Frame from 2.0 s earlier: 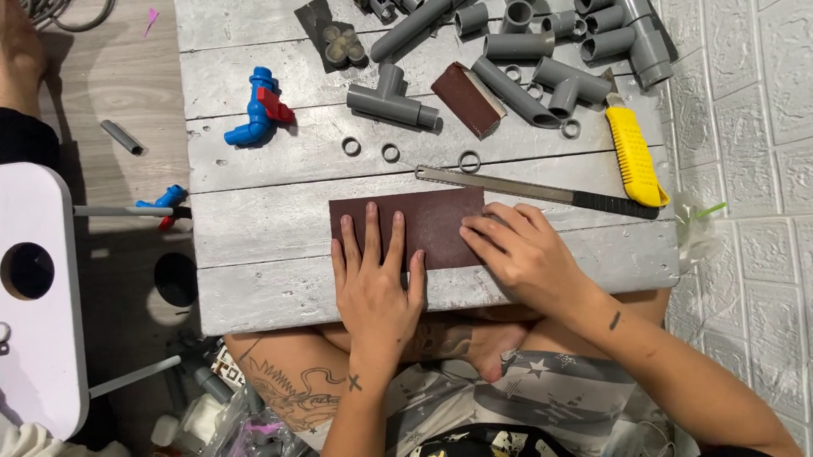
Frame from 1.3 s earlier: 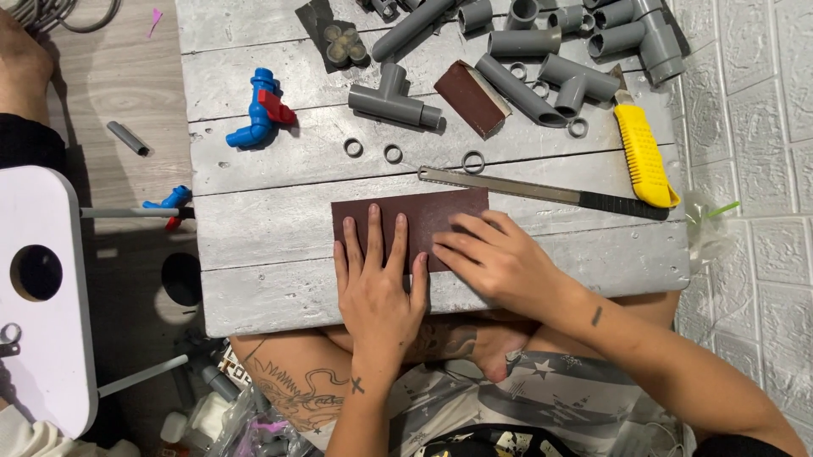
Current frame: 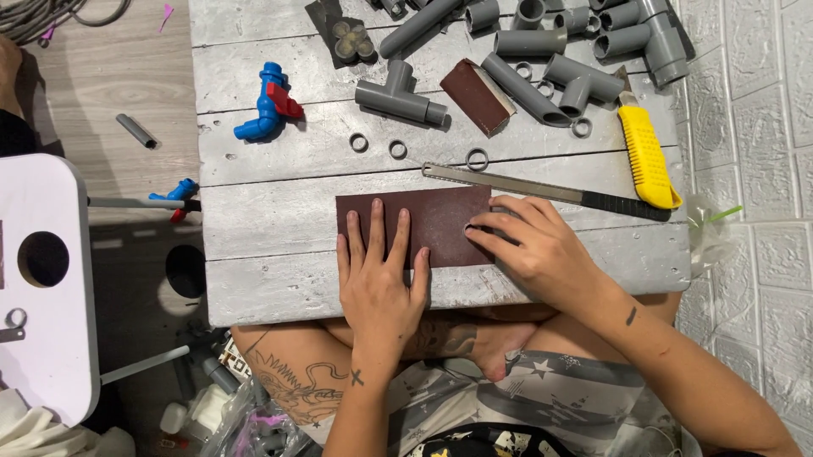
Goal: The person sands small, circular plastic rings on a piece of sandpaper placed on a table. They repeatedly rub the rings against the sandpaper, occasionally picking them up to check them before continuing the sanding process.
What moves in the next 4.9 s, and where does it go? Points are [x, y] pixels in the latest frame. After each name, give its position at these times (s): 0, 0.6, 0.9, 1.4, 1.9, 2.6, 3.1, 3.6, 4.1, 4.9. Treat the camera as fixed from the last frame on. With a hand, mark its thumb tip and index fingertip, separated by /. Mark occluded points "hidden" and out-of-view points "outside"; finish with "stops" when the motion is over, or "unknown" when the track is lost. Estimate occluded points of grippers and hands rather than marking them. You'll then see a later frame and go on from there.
small gray plastic ring: [471, 231] [450, 233] [455, 237] [462, 243] [440, 225] hidden hidden hidden [460, 233] [469, 228]
right hand: [483, 236]/[472, 234] [463, 240]/[452, 233] [455, 236]/[446, 231] [475, 254]/[461, 250] [451, 233]/[439, 231] [465, 240]/[454, 233] [454, 250]/[449, 237] [455, 230]/[450, 227] [464, 246]/[456, 237] [470, 224]/[461, 221]

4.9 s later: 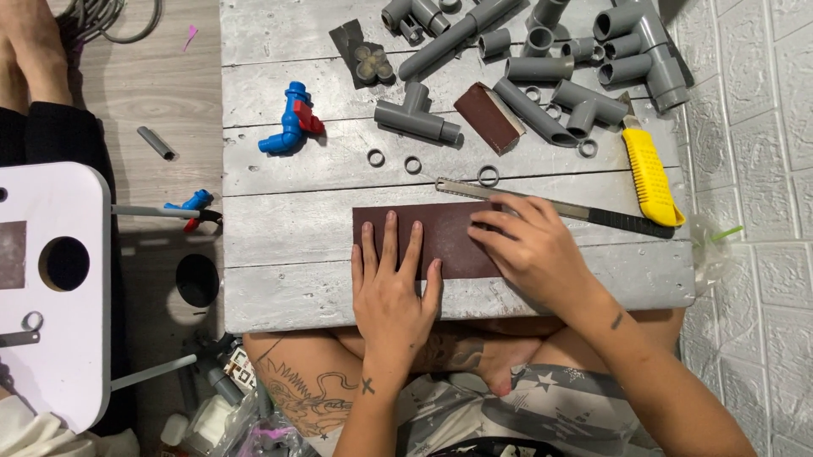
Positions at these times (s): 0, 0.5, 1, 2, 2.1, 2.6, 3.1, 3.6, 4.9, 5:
small gray plastic ring: [480, 242] [485, 239] [454, 257] hidden hidden hidden [474, 288] [508, 353] [507, 287] [505, 291]
left hand: [438, 260]/[419, 226] [439, 259]/[420, 225] [437, 258]/[420, 224] [437, 260]/[420, 226] [438, 260]/[419, 226] [438, 260]/[419, 226] [440, 262]/[422, 228] [434, 263]/[420, 224] [506, 281]/[500, 275] [504, 284]/[495, 283]
right hand: [480, 238]/[472, 234] [488, 252]/[477, 248] [461, 264]/[445, 261] [463, 246]/[440, 245] [468, 218]/[450, 218] [481, 268]/[458, 265] [470, 292]/[472, 290] [519, 356]/[517, 358] [509, 301]/[508, 281] [504, 301]/[506, 282]

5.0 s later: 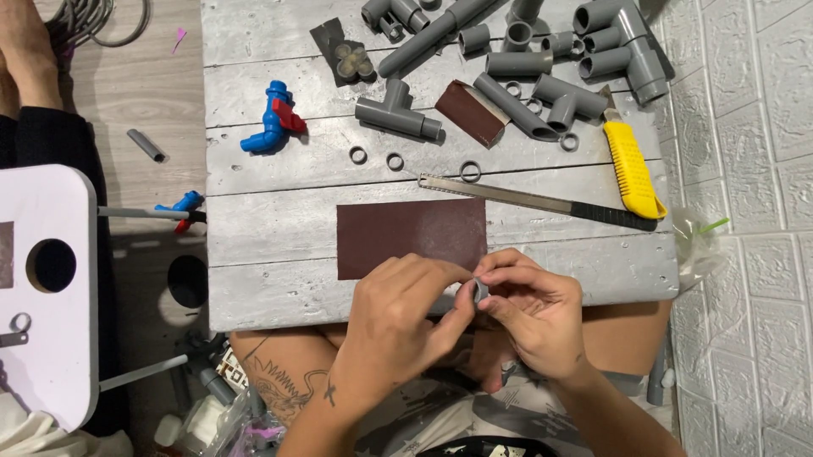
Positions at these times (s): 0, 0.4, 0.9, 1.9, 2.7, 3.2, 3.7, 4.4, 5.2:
small gray plastic ring: [479, 291] [471, 290] [463, 285] [455, 286] [461, 289] [438, 246] hidden hidden hidden
left hand: [474, 284]/[466, 283] [453, 277]/[451, 284] [371, 224]/[361, 197] [448, 280]/[436, 277] [309, 247]/[307, 243] [185, 244]/[157, 193] [410, 257]/[412, 221] [413, 259]/[415, 221] [414, 234]/[423, 212]
right hand: [480, 301]/[482, 282] [478, 301]/[476, 282] [474, 286]/[462, 270] [461, 295]/[461, 279] [466, 292]/[461, 279] [455, 253]/[451, 236] [447, 247]/[441, 245] [462, 260]/[456, 257] [547, 258]/[538, 256]

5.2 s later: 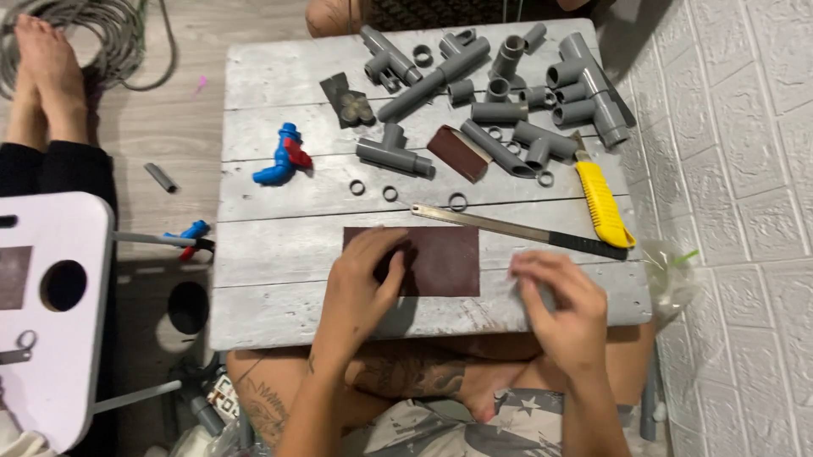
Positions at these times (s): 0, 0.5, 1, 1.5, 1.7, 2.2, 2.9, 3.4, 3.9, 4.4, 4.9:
small gray plastic ring: hidden [502, 419] [487, 272] [470, 298] [470, 301] [457, 302] [472, 283] [479, 273] [479, 273] [475, 252] [474, 278]
small gray plastic ring: [457, 201] [460, 225] [464, 256] [446, 293] [445, 295] [383, 252] [320, 226] stops
left hand: [400, 254]/[409, 234] [448, 201]/[449, 198] [468, 266]/[478, 236] [445, 301]/[449, 268] [444, 298]/[446, 274] [381, 256]/[385, 245] [450, 279]/[435, 234] [456, 276]/[407, 231] [455, 275]/[416, 228] stops
right hand: [520, 276]/[511, 274] [495, 438]/[505, 416] [488, 277]/[490, 276] [461, 299]/[469, 275] [453, 303]/[466, 276] [448, 302]/[456, 298] [473, 274]/[467, 269] [481, 286]/[472, 278] [487, 281]/[473, 275] [474, 259]/[465, 252] [473, 289]/[468, 278]

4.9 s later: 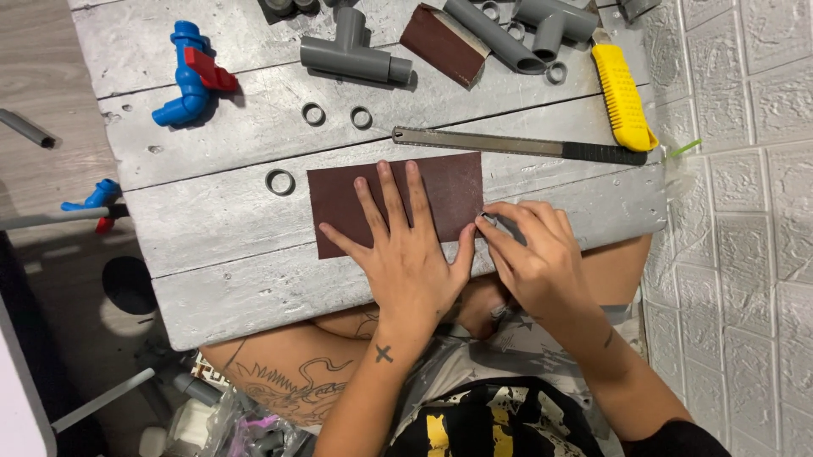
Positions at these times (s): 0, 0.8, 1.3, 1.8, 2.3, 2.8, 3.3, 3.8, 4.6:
small gray plastic ring: [486, 220] [464, 179] [463, 185] [475, 195] [474, 193] [435, 196] [420, 177] [559, 385] [480, 61]
small gray plastic ring: [280, 182] [280, 182] [280, 182] [280, 182] [280, 182] [280, 182] [280, 182] [270, 182] [440, 52]
left hand: [469, 223]/[409, 164] [471, 225]/[414, 165] [474, 228]/[414, 166] [473, 227]/[410, 167] [475, 224]/[407, 165] [468, 232]/[410, 166] [475, 231]/[391, 185] [291, 218]/[280, 170] [434, 54]/[465, 26]
right hand: [485, 232]/[480, 221] [474, 186]/[454, 178] [475, 188]/[457, 182] [483, 199]/[468, 194] [484, 198]/[469, 197] [441, 198]/[431, 197] [425, 177]/[413, 179] [571, 396]/[571, 379] [467, 60]/[476, 41]

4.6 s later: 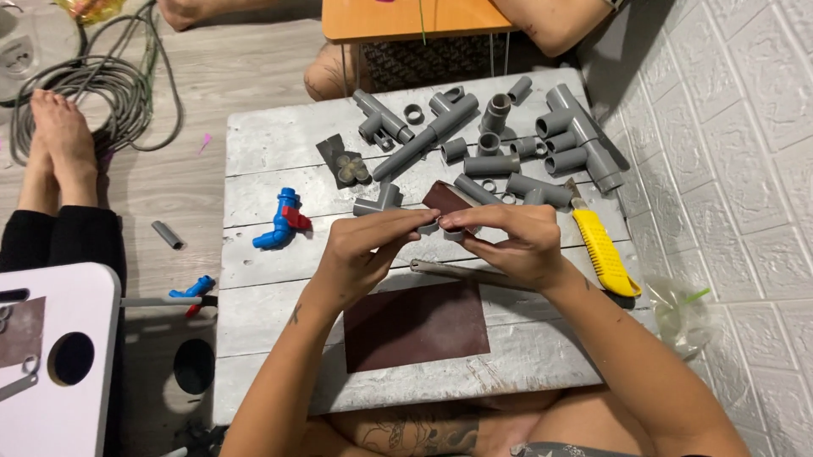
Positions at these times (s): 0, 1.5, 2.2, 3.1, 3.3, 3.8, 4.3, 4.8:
small gray plastic ring: [427, 226] [425, 240] [338, 277] [307, 308] stops
left hand: [420, 229]/[435, 217] [423, 245]/[441, 230] [338, 289]/[343, 259] [430, 349]/[413, 308] stops
right hand: [446, 230]/[447, 222] [452, 234]/[449, 218] [461, 295]/[449, 284] [468, 346]/[461, 341] [446, 338]/[435, 332] [470, 334]/[462, 330] [449, 333]/[439, 328] [461, 331]/[455, 328]

